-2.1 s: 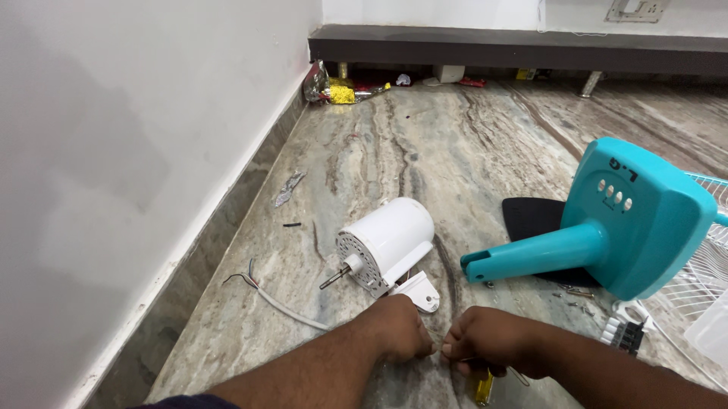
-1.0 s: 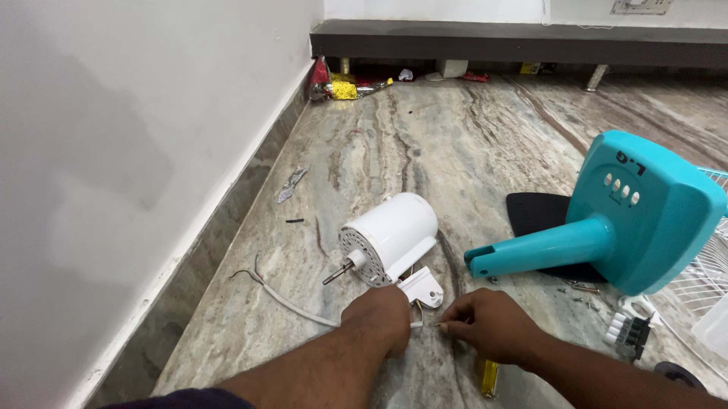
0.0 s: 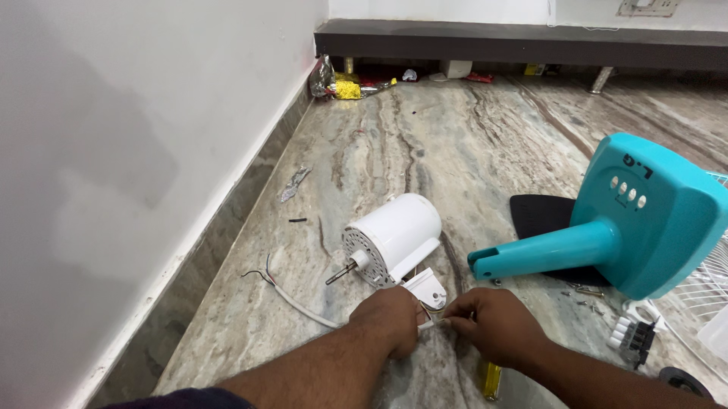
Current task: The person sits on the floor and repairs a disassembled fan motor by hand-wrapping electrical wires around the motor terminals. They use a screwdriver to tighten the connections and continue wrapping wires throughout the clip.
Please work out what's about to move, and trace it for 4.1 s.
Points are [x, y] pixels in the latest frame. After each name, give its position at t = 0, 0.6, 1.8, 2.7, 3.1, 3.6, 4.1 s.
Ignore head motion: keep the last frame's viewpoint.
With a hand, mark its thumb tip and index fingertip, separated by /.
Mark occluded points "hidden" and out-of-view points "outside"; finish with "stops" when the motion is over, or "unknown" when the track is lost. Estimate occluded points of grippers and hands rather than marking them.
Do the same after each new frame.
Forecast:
left hand: [406, 345]/[408, 334] [404, 346]/[409, 331] [411, 339]/[416, 328] [413, 338]/[422, 332] stops
right hand: [445, 326]/[447, 324] [440, 327]/[442, 323] [441, 331]/[440, 330] [439, 329]/[446, 337] [449, 340]/[448, 339] [446, 330]/[445, 325] [439, 333]/[440, 328]

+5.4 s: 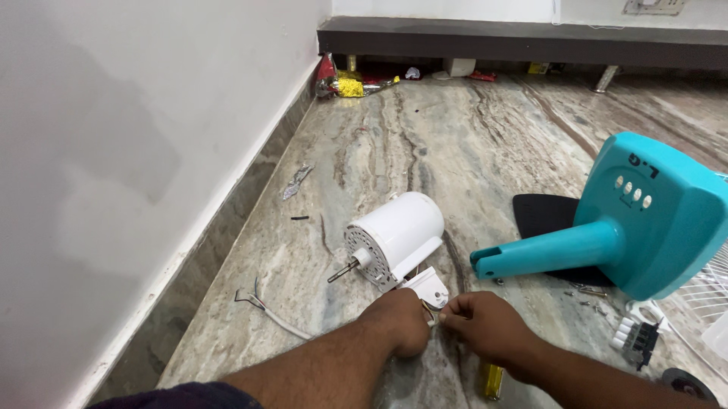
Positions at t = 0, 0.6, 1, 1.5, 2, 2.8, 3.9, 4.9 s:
yellow-handled screwdriver: [494, 381] [494, 381] [494, 381] [494, 381] [488, 380] [482, 378] [478, 376] [475, 377]
left hand: [418, 331]/[412, 328] [421, 333]/[418, 333] [418, 336]/[418, 329] [418, 336]/[416, 331] [419, 336]/[416, 330] [418, 324]/[408, 313] [417, 330]/[405, 317] [412, 333]/[404, 321]

